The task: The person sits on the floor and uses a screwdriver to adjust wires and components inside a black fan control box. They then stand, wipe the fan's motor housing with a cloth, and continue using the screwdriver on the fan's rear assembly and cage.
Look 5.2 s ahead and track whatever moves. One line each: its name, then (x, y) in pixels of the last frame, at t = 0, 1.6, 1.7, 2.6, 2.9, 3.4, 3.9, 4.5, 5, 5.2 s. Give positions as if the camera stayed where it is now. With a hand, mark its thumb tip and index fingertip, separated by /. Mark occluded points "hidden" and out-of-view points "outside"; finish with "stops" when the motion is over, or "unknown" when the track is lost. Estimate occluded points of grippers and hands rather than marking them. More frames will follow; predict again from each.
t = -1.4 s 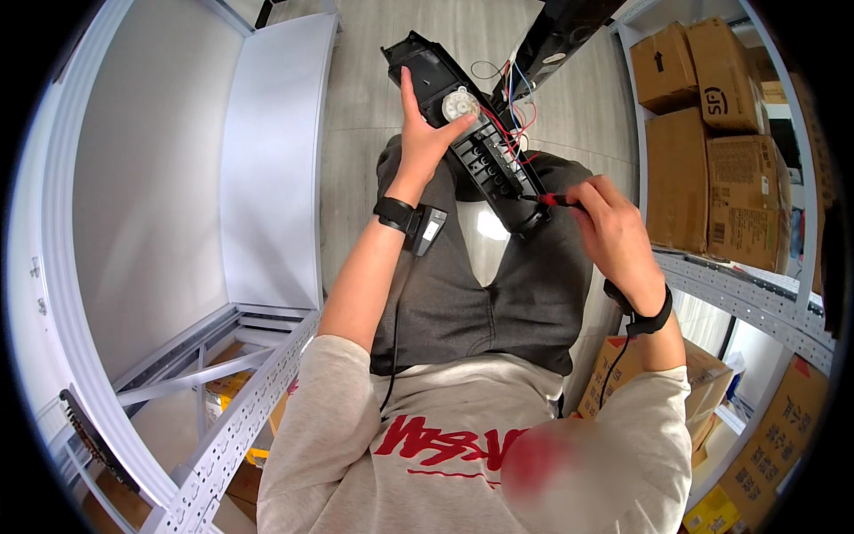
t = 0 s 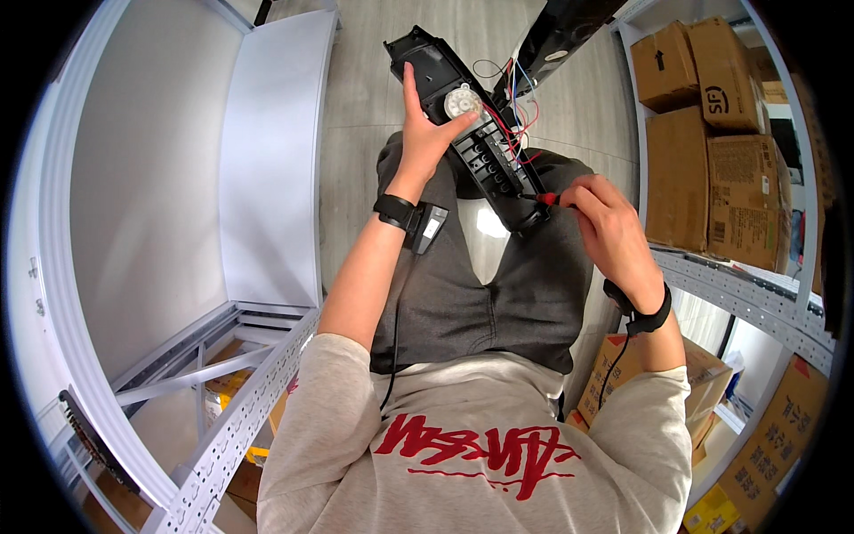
red and black screwdriver: (558, 199) (564, 196) (564, 195) (564, 201) (557, 196) (561, 201) (571, 201) (550, 115) (497, 93) (499, 95)
right hand: (569, 210)/(571, 197) (574, 201)/(581, 180) (572, 202)/(578, 184) (568, 204)/(581, 189) (566, 208)/(577, 195) (576, 210)/(583, 199) (595, 215)/(594, 208) (573, 132)/(580, 126) (514, 103)/(518, 91) (517, 104)/(522, 92)

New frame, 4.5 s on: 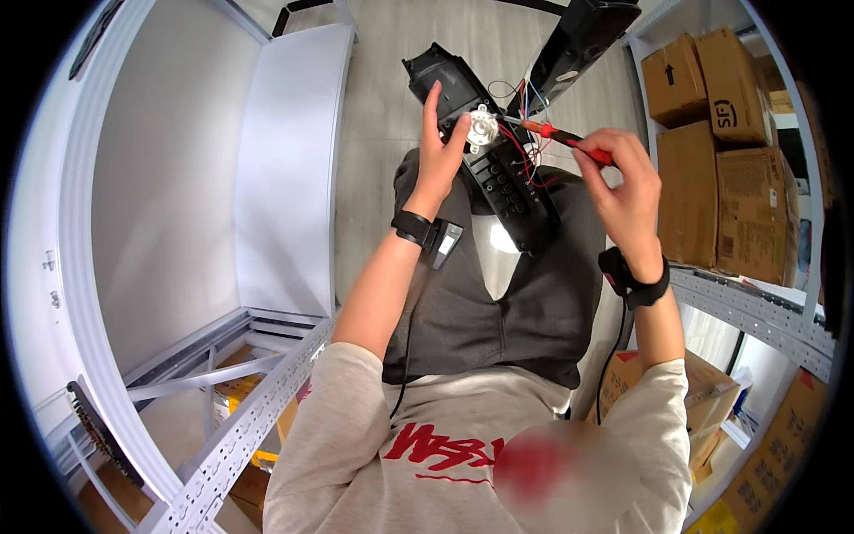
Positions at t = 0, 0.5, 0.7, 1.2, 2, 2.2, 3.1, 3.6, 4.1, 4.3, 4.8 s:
red and black screwdriver: (562, 136) (512, 114) (513, 116) (549, 125) (527, 157) (524, 154) (493, 146) (498, 147) (488, 147) (491, 147) (495, 148)
left hand: (475, 120)/(438, 83) (460, 115)/(460, 100) (459, 116)/(464, 109) (454, 113)/(442, 94) (476, 123)/(451, 88) (478, 123)/(453, 89) (478, 123)/(449, 90) (478, 125)/(450, 90) (479, 125)/(450, 90) stops
right hand: (584, 153)/(590, 148) (528, 124)/(532, 113) (531, 125)/(535, 114) (573, 135)/(579, 127) (546, 168)/(548, 155) (546, 167)/(544, 156) (499, 149)/(514, 132) (505, 134)/(536, 131) (492, 147)/(504, 131) (489, 133)/(518, 124) (500, 136)/(550, 139)

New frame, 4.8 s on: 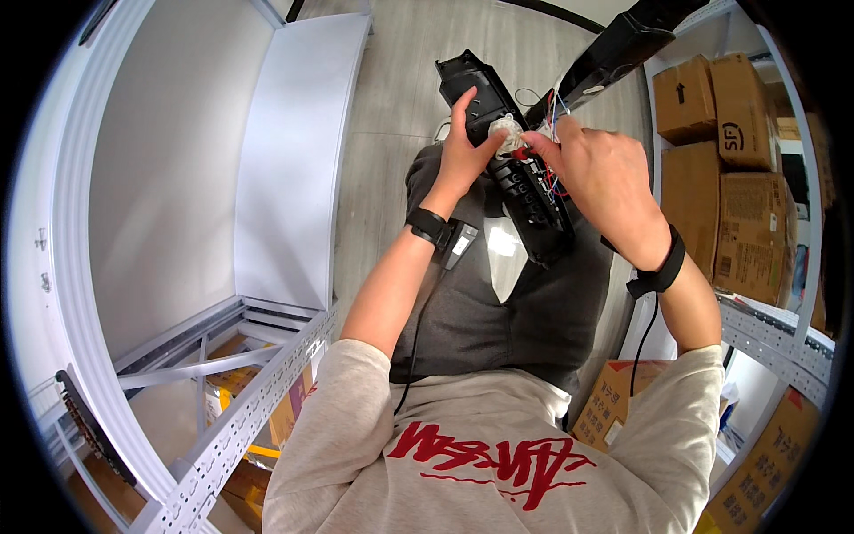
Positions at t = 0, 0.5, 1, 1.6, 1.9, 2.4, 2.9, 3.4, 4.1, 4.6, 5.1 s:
red and black screwdriver: (522, 154) (528, 148) (525, 152) (527, 149) (525, 150) (529, 149) (543, 144) (541, 115) (555, 114) stops
right hand: (528, 142)/(576, 150) (544, 151)/(549, 137) (544, 149)/(560, 144) (539, 158)/(555, 145) (535, 156)/(544, 139) (556, 158)/(557, 139) (556, 145)/(561, 139) (553, 117)/(558, 110) (572, 117)/(578, 109) (572, 120)/(574, 111) (566, 117)/(571, 109)

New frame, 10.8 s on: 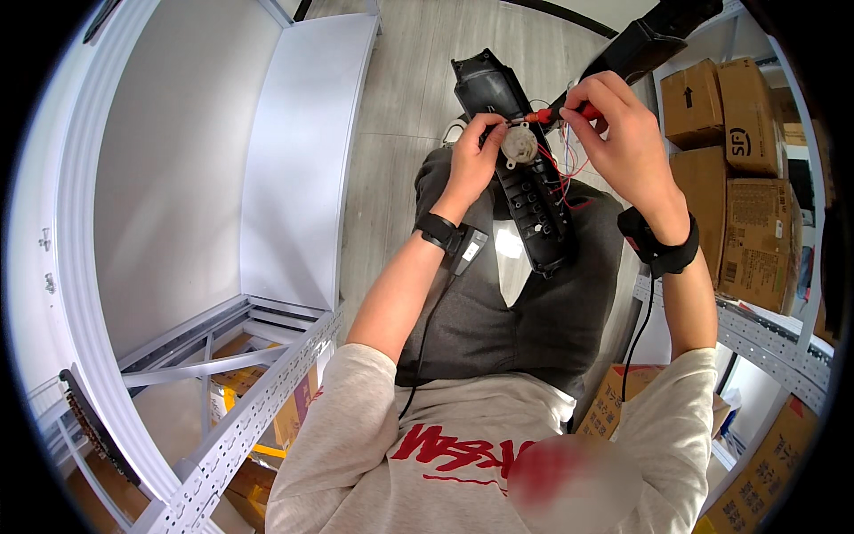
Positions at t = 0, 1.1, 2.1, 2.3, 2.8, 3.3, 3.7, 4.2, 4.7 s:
black plastic control panel cover: (518, 172) (517, 171) (501, 158) (503, 159) (497, 154) (483, 153) stops
red and black screwdriver: (558, 113) (599, 134) hidden hidden (642, 128) (634, 177) (618, 178) (649, 181) (619, 173)
round white timer mechanism: (519, 146) (518, 145) (518, 144) (516, 147) (614, 107) (566, 141) hidden hidden hidden
black push-button switch block: (540, 202) (540, 202) (536, 206) (540, 207) (523, 190) (513, 187) (519, 182) (523, 178) (531, 174)
left hand: (503, 128)/(503, 123) (502, 129)/(491, 102) (506, 129)/(489, 100) (502, 126)/(488, 98) (481, 124)/(470, 93) (457, 122)/(443, 94) stops
right hand: (572, 114)/(577, 104) (597, 133)/(610, 111) (511, 166)/(519, 119) (514, 171)/(519, 128) (606, 128)/(619, 85) (573, 152)/(551, 119) (561, 169)/(554, 155) (583, 157)/(566, 123) (550, 157)/(551, 145)

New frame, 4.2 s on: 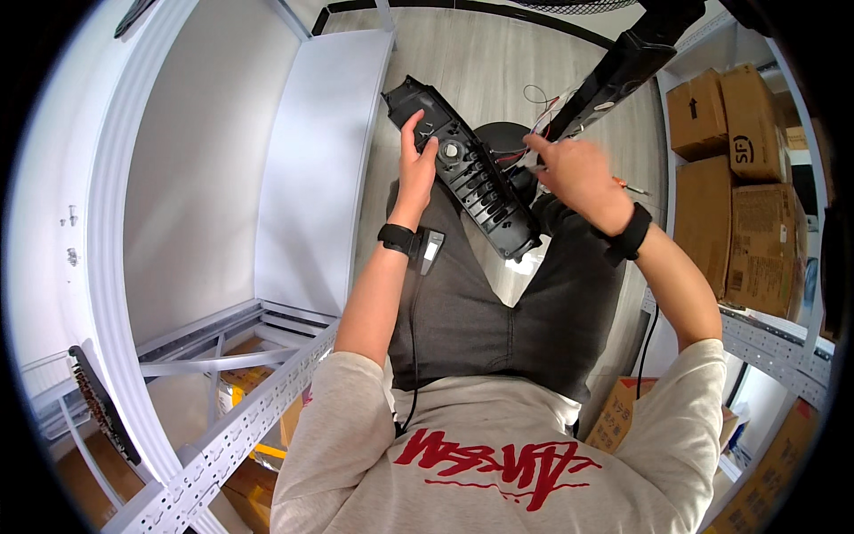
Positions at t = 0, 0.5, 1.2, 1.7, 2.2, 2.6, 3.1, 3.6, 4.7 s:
black plastic control panel cover: (463, 167) (463, 170) (458, 170) (463, 173) (509, 172) (423, 105) (190, 55) (124, 75) (107, 95)
red and black screwdriver: (618, 183) (588, 178) (605, 169) (563, 139) (598, 185) (574, 99) outside (270, 4) (703, 87)
black push-button switch block: (500, 190) (505, 186) (523, 145) (528, 127) (545, 145) (557, 160) stops
left hand: (436, 140)/(422, 112) (432, 139)/(419, 111) (427, 138)/(414, 112) (432, 140)/(418, 110) (449, 110)/(431, 70) (286, 37)/(218, 1) (123, 69)/(98, 86) (206, 84)/(137, 63) (635, 88)/(621, 46)
right hand: (550, 165)/(532, 134) (520, 168)/(519, 157) (539, 145)/(543, 140) (565, 146)/(559, 134) (572, 189)/(573, 193) (526, 104)/(536, 105) (222, 12)/outside (179, 25)/(213, 3) (692, 78)/(690, 85)

